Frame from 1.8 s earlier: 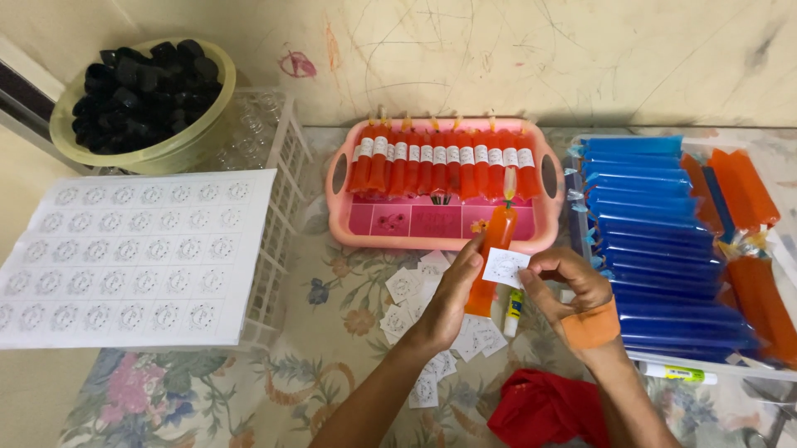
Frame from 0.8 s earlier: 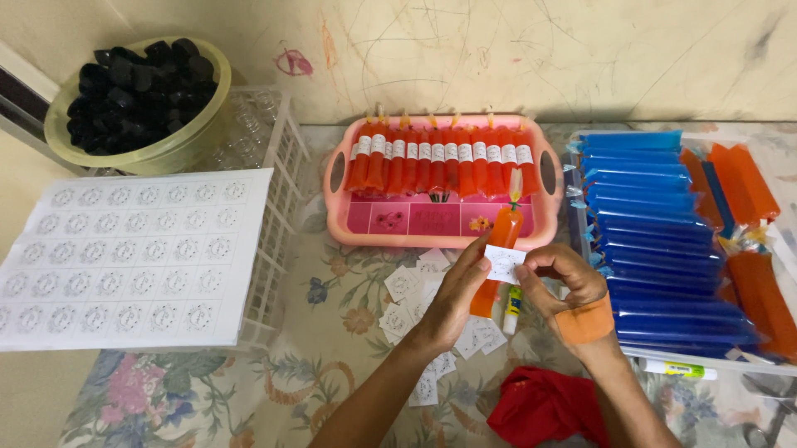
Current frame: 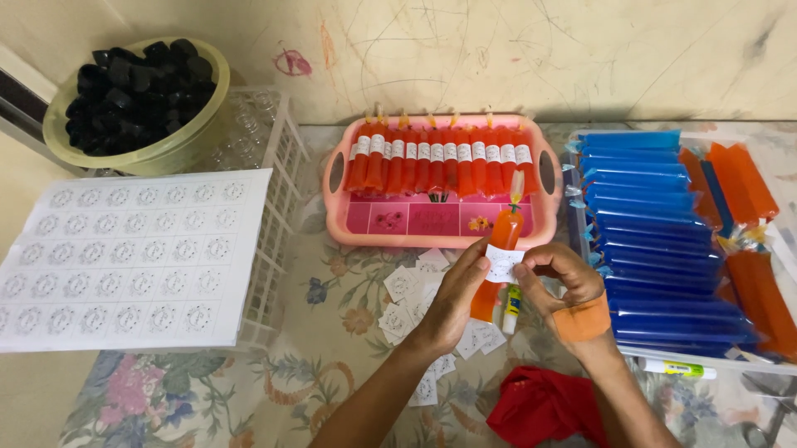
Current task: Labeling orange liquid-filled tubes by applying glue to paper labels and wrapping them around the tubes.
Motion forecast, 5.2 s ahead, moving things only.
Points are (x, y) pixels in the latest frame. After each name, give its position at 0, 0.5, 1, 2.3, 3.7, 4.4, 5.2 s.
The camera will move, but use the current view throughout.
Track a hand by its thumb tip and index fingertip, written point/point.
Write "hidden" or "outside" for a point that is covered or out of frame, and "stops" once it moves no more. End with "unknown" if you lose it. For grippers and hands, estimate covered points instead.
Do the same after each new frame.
orange liquid-filled tube: (496, 265) (498, 270) (498, 271) (475, 258) (509, 259) (512, 260) (468, 251)
small white paper label: (503, 264) (502, 267) (499, 267) (475, 252) hidden (517, 274) (468, 244)
left hand: (486, 254)/(503, 232) (489, 259)/(505, 239) (487, 259)/(503, 237) (461, 244)/(477, 225) (509, 278)/(510, 236) (512, 288)/(511, 236) (460, 252)/(478, 228)
right hand: (519, 265)/(522, 269) (513, 268)/(518, 270) (503, 270)/(519, 262) (501, 271)/(481, 260) (516, 265)/(521, 252) (522, 259)/(527, 253) (490, 290)/(497, 285)

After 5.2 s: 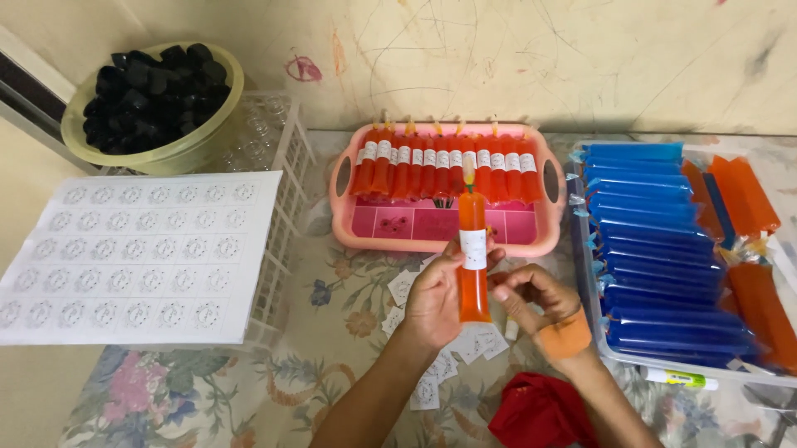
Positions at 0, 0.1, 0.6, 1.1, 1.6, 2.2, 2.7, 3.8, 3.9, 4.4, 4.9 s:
orange liquid-filled tube: (473, 256) (470, 255) (476, 253) (475, 253) (475, 253) (474, 253) (490, 254) stops
small white paper label: (473, 249) (470, 247) (475, 247) (475, 249) (475, 248) (474, 251) (492, 259) stops
left hand: (465, 257)/(484, 234) (461, 255)/(483, 231) (465, 254)/(488, 231) (463, 246)/(483, 236) (457, 242)/(490, 231) (462, 245)/(481, 236) (479, 259)/(486, 232) (481, 259)/(486, 242) (481, 260)/(485, 243) (480, 254)/(487, 238) (479, 251)/(483, 238)
right hand: (494, 295)/(501, 291) (482, 306)/(490, 295) (475, 306)/(481, 281) (472, 308)/(480, 282) (471, 309)/(482, 282) (468, 311)/(478, 283) (490, 291)/(507, 259) (487, 278)/(511, 251) (489, 277)/(509, 246) (490, 278)/(499, 256) (479, 284)/(489, 259)

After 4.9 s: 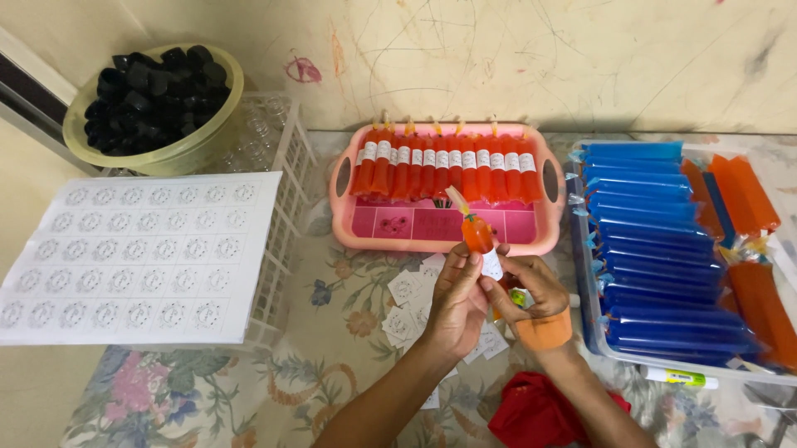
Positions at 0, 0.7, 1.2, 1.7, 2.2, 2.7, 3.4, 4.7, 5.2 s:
orange liquid-filled tube: (486, 255) (459, 248) (462, 256) (465, 258) (471, 210) (408, 167) (397, 163) stops
small white paper label: (491, 264) (459, 244) (462, 248) (465, 249) (470, 198) (407, 157) (397, 155) stops
left hand: (479, 250)/(483, 238) (442, 232)/(450, 229) (444, 238)/(463, 234) (443, 240)/(469, 230) (253, 256)/(241, 214) (206, 311)/(177, 280) (199, 309)/(172, 280) (207, 302)/(179, 272) (220, 306)/(195, 304)
right hand: (479, 284)/(489, 259) (477, 293)/(479, 268) (483, 303)/(472, 279) (483, 306)/(469, 280) (485, 251)/(485, 239) (410, 184)/(417, 184) (395, 179)/(409, 180) (396, 188)/(409, 171) (446, 247)/(445, 240)

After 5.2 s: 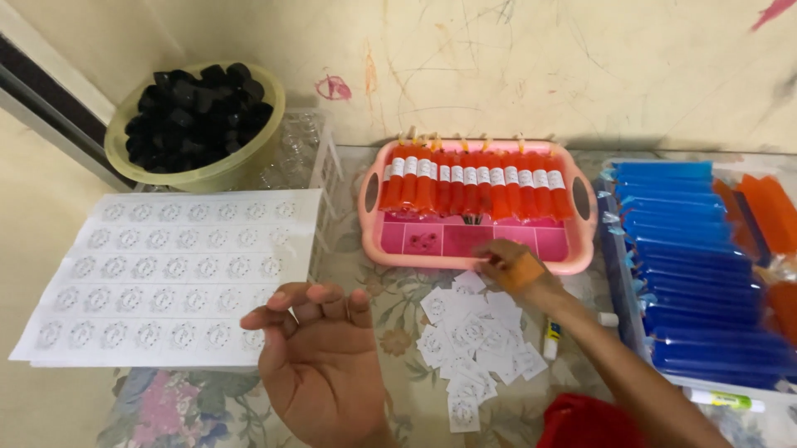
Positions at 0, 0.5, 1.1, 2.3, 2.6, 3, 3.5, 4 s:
orange liquid-filled tube: hidden hidden (775, 214) (549, 275) (482, 259) (512, 276) (538, 306) (537, 296)
red cloth: (585, 423) (585, 423) (585, 423) (585, 423) (584, 433) (576, 352) (571, 250) (566, 262)
left hand: (276, 332)/(254, 331) (309, 362)/(302, 358) (312, 341)/(319, 333) (552, 308)/(551, 271) (470, 241)/(500, 218) (494, 255)/(527, 270) (535, 282)/(546, 260) (528, 277)/(552, 260)
right hand: (478, 265)/(475, 257) (631, 253)/(630, 235) (752, 267)/(787, 241) (581, 309)/(584, 256) (596, 434)/(576, 401) (603, 337)/(594, 330) (567, 244)/(545, 225) (568, 259)/(559, 220)

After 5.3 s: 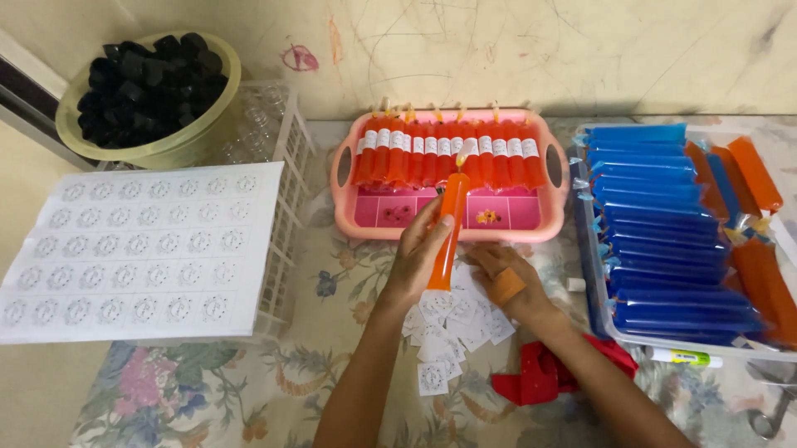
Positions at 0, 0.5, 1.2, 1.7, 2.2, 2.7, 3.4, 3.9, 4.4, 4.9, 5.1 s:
orange liquid-filled tube: (447, 233) (458, 241) (468, 251) (471, 241) stops
small white paper label: hidden (496, 269) (504, 244) (511, 255) (503, 247) (509, 252) (514, 247) (486, 230) (483, 225) (509, 242) (513, 246)
yellow and white glue stick: (526, 303) (526, 303) (526, 303) (526, 303) (526, 303) (526, 303) (526, 303) (526, 303) (536, 251) (566, 252) (558, 257)
left hand: (446, 217)/(451, 193) (456, 236)/(448, 212) (468, 243)/(460, 211) (492, 255)/(499, 252) (492, 254)/(493, 238) (501, 267)/(497, 242) (516, 267)/(526, 232) (476, 240)/(487, 227) (473, 232)/(487, 234) (500, 254)/(516, 242) (510, 257)/(528, 245)
right hand: (471, 273)/(470, 255) (498, 265)/(495, 254) (514, 246)/(515, 239) (519, 242)/(527, 241) (524, 260)/(532, 230) (529, 256)/(544, 228) (531, 258)/(540, 227) (515, 267)/(519, 252) (537, 245)/(544, 217) (563, 270)/(594, 256) (553, 275)/(579, 258)

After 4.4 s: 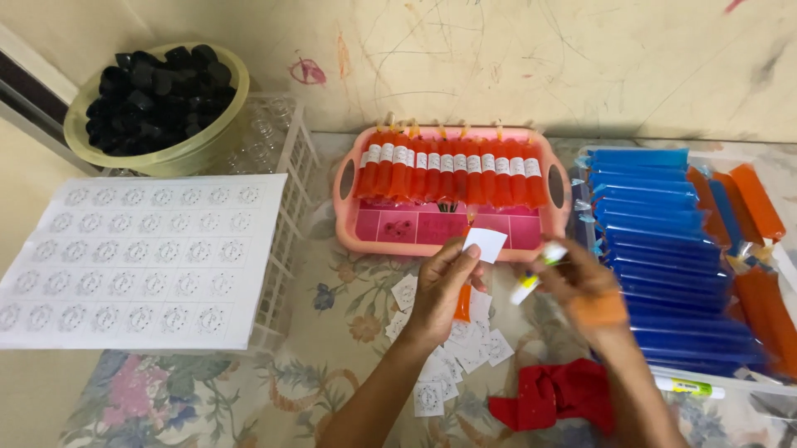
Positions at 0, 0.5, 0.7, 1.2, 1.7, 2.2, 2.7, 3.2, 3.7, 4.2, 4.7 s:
small white paper label: (484, 244) (510, 262) (514, 266) (517, 270) (509, 262) (509, 266) (512, 265) (510, 262) stops
yellow and white glue stick: (537, 274) (567, 278) (560, 282) (561, 277) (554, 281) (547, 284) (549, 284) (556, 277) (549, 275) stops
left hand: (474, 251)/(488, 253) (500, 274)/(517, 262) (510, 277)/(529, 266) (515, 280)/(527, 282) (510, 277)/(525, 261) (514, 278)/(533, 264) (516, 280)/(527, 286) (508, 272)/(524, 256) (501, 268)/(513, 244) stops
right hand: (538, 265)/(545, 237) (563, 292)/(595, 280) (553, 297)/(580, 281) (555, 288)/(582, 274) (548, 293)/(571, 281) (541, 299)/(563, 284) (543, 298)/(566, 283) (550, 287)/(575, 275) (544, 285)/(562, 272) (541, 285)/(556, 275) (537, 284)/(551, 276)

